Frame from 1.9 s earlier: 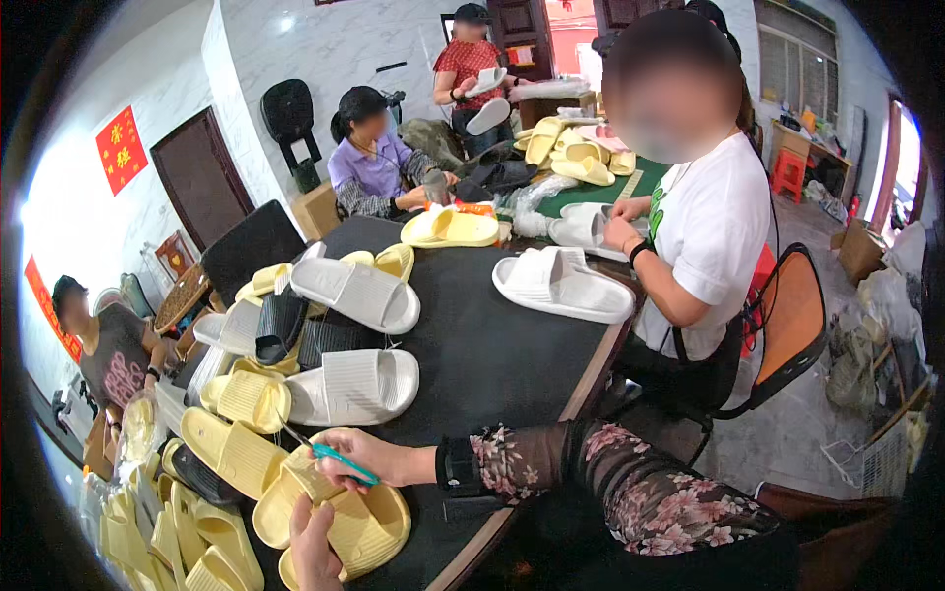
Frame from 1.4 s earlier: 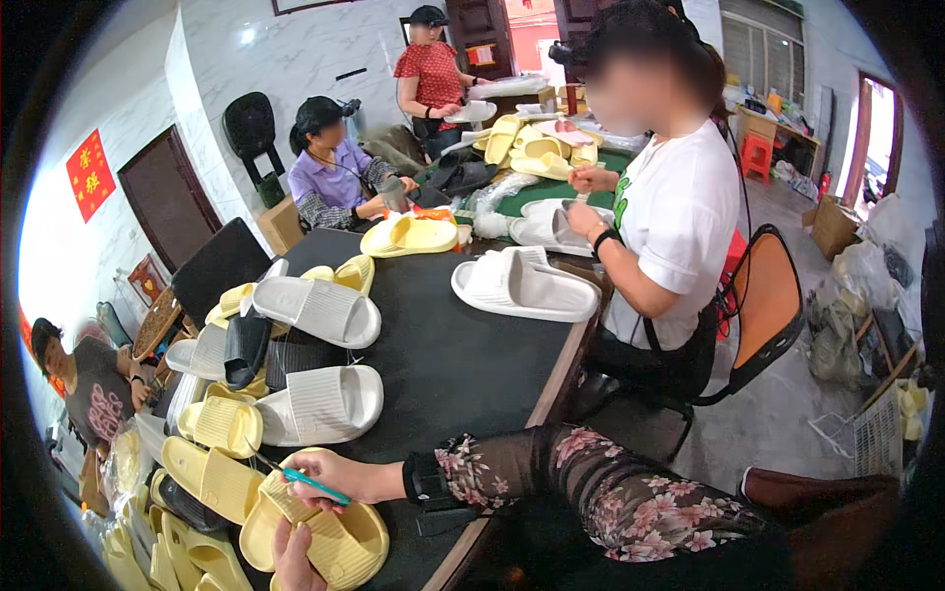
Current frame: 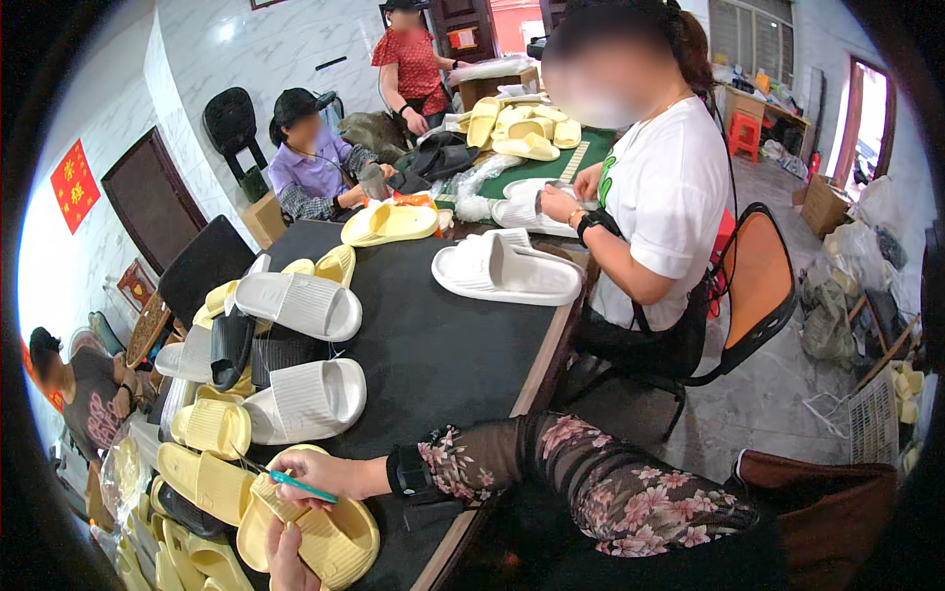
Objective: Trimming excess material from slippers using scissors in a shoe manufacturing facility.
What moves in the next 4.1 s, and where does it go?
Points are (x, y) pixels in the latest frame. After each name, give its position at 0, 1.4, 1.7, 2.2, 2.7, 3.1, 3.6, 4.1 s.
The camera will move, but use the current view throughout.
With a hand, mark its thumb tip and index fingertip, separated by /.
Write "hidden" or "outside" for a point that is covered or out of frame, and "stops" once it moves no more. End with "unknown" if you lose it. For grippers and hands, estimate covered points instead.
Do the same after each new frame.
teal-handled scissors: (291, 482) (302, 453) (310, 461) (310, 462) (302, 468) (300, 464) (294, 431) (308, 487)
pair of yellow slippers: (307, 525) (270, 524) (270, 525) (285, 520) (322, 534) (325, 513) (271, 524) (259, 363)
left hand: (292, 529)/(296, 509) (292, 528)/(258, 504) (303, 531)/(263, 507) (316, 532)/(282, 505) (321, 547)/(305, 520) (310, 535)/(300, 517) (257, 547)/(237, 522) (259, 368)/(250, 345)
right hand: (279, 492)/(273, 485) (293, 474)/(276, 442) (312, 480)/(297, 450) (314, 477)/(300, 453) (300, 470)/(283, 448) (298, 469)/(286, 446) (284, 434)/(285, 424) (305, 490)/(310, 489)

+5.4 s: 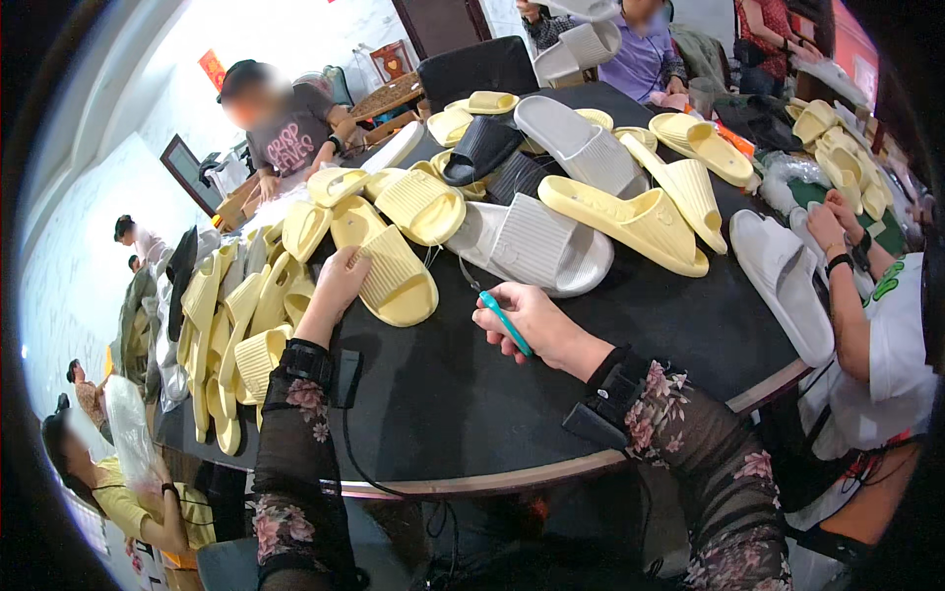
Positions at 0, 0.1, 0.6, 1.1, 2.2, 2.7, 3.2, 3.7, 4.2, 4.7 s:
teal-handled scissors: (492, 306) (494, 306) (489, 309) (480, 315) (486, 344) (483, 337) (481, 338) (468, 340) (461, 331) (461, 331)
stack of clear plastic bags: (133, 436) (133, 436) (133, 436) (133, 436) (190, 427) (177, 368) (200, 345) (500, 59) (741, 93) (739, 227)
left hand: (369, 257)/(363, 253) (369, 256)/(362, 251) (419, 268)/(412, 248) (423, 281)/(418, 267) (200, 486)/(210, 443) (176, 426)/(184, 404) (201, 390)/(208, 362) (429, 86)/(455, 75) (701, 94)/(719, 94) (707, 222)/(710, 224)
right hand: (478, 315)/(479, 310) (477, 314)/(480, 311) (472, 319)/(476, 313) (464, 325)/(464, 317) (501, 353)/(481, 320) (496, 354)/(483, 308) (487, 344)/(479, 313) (454, 338)/(446, 306) (478, 310)/(470, 289) (479, 315)/(476, 300)

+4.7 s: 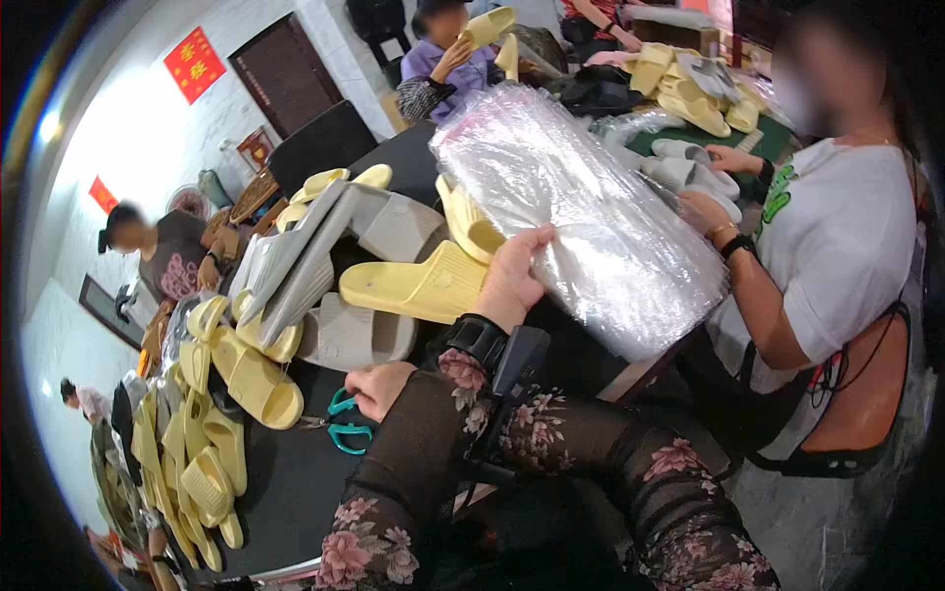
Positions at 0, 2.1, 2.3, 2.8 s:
stack of clear plastic bags: (579, 219) (647, 229) (589, 232) (208, 446)
left hand: (548, 225)/(556, 225) (588, 233)/(595, 244) (555, 230)/(547, 249) (213, 502)/(170, 346)
right hand: (360, 396)/(356, 383) (369, 402)/(364, 397) (376, 409)/(375, 395) (364, 379)/(343, 352)

